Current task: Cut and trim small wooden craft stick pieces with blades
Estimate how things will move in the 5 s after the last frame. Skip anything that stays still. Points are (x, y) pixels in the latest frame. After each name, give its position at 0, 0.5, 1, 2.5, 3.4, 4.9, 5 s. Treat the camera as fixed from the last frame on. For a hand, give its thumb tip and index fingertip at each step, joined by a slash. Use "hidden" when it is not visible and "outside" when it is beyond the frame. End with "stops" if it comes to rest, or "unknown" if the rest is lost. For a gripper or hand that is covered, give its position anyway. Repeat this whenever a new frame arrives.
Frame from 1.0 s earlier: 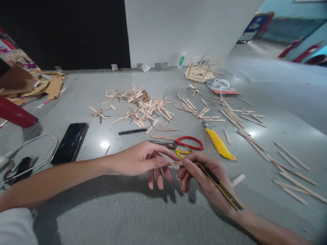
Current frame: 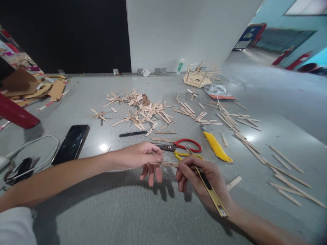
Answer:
slim yellow and black craft knife: (209, 189) (207, 187) (212, 185) (186, 189) (187, 191) hidden (187, 188)
slotted wooden craft stick: (169, 164) (164, 167) (167, 168) (157, 170) (156, 169) (158, 166) (157, 166)
left hand: (174, 158)/(161, 166) (169, 159)/(163, 169) (163, 170)/(162, 174) (151, 166)/(149, 167) (150, 165)/(149, 167) (155, 163)/(151, 166) (154, 164)/(151, 167)
right hand: (178, 163)/(179, 174) (176, 164)/(178, 175) (191, 162)/(182, 156) (165, 177)/(166, 181) (166, 177)/(168, 183) unknown

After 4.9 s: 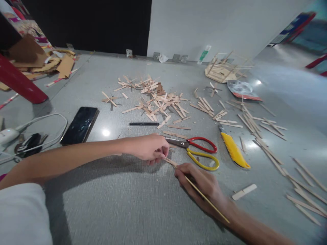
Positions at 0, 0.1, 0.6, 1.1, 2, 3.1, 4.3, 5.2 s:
slim yellow and black craft knife: hidden (202, 189) (204, 189) (201, 190) (215, 194) (217, 203) (235, 208) (240, 212)
slotted wooden craft stick: (170, 161) (169, 161) (169, 161) (170, 161) (171, 161) (190, 178) (178, 178) (178, 178)
left hand: (166, 158)/(162, 160) (165, 158)/(162, 161) (166, 159)/(162, 161) (167, 159)/(162, 161) (166, 159)/(162, 161) (184, 178)/(188, 185) (195, 178)/(186, 182) (197, 179)/(189, 182)

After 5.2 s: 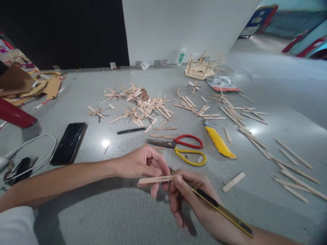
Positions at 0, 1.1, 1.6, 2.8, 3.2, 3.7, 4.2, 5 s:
slim yellow and black craft knife: (213, 203) hidden (202, 186) (192, 188) (196, 181) (199, 184) (197, 183) (203, 185)
slotted wooden craft stick: (158, 180) (157, 169) (160, 166) (158, 165) (158, 165) (160, 163) (159, 163) (163, 162)
left hand: (171, 178)/(169, 181) (156, 167)/(156, 169) (158, 163)/(150, 167) (158, 163)/(150, 167) (157, 166)/(156, 167) (158, 158)/(147, 164) stops

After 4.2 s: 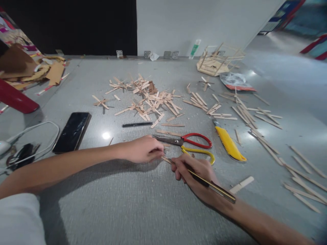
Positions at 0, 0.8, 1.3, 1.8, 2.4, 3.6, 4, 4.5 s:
slim yellow and black craft knife: (207, 184) (214, 187) (216, 192) (211, 198) (213, 200) (221, 193) (207, 187) (203, 186)
slotted wooden craft stick: (166, 160) (171, 159) (173, 174) (169, 186) (166, 177) (175, 161) (167, 161) (166, 161)
left hand: (165, 154)/(154, 160) (165, 153)/(154, 161) (180, 168)/(181, 172) (177, 182)/(182, 186) (177, 177)/(174, 182) (172, 161)/(163, 166) (168, 161)/(157, 162) (169, 162)/(156, 162)
right hand: (176, 161)/(176, 173) (189, 155)/(180, 156) (196, 171)/(187, 171) (191, 181)/(180, 179) (180, 169)/(181, 180) (196, 174)/(193, 157) (177, 166)/(174, 173) (176, 166)/(175, 174)

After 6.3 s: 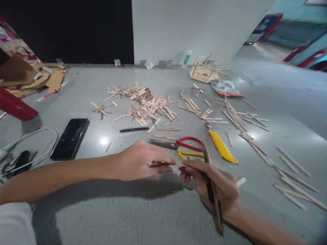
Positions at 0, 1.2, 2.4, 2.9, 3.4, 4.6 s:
slim yellow and black craft knife: (213, 189) hidden (189, 184) (186, 184) (188, 183) (209, 175)
slotted wooden craft stick: (171, 165) (172, 175) (166, 168) (170, 168) (170, 168) (177, 152)
left hand: (172, 169)/(174, 167) (163, 179)/(156, 180) (167, 173)/(154, 181) (172, 174)/(163, 183) (174, 173)/(168, 183) (167, 144)/(162, 158)

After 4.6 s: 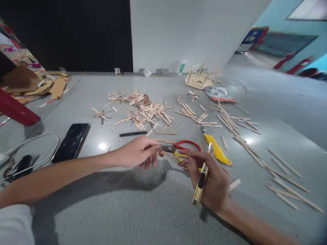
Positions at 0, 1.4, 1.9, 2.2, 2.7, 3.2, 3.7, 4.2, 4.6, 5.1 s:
slim yellow and black craft knife: (203, 176) (194, 172) (189, 171) (187, 166) (182, 163) (214, 179) (218, 192) (210, 194) (208, 195) (202, 185)
slotted wooden craft stick: (174, 154) (167, 161) (162, 159) (161, 156) (154, 148) (177, 139) (172, 154) (172, 156) (168, 150) (165, 147)
star-shaped craft stick assembly: (100, 114) (100, 114) (100, 114) (100, 114) (96, 117) (159, 174) (167, 183) (156, 167) (155, 167) (161, 166)
left hand: (164, 147)/(159, 161) (146, 124)/(147, 128) (124, 103)/(125, 107) (112, 108)/(115, 107) (111, 113)/(111, 111) (176, 157)/(168, 161) (180, 162)/(177, 168) (172, 156)/(172, 161) (170, 155)/(169, 144) (169, 153)/(166, 135)
right hand: (189, 160)/(186, 155) (182, 157)/(178, 155) (177, 158)/(175, 155) (174, 154)/(173, 153) (166, 146)/(168, 148) (190, 149)/(194, 150) (195, 174)/(192, 168) (190, 176)/(188, 170) (188, 175)/(185, 171) (183, 165)/(180, 161)

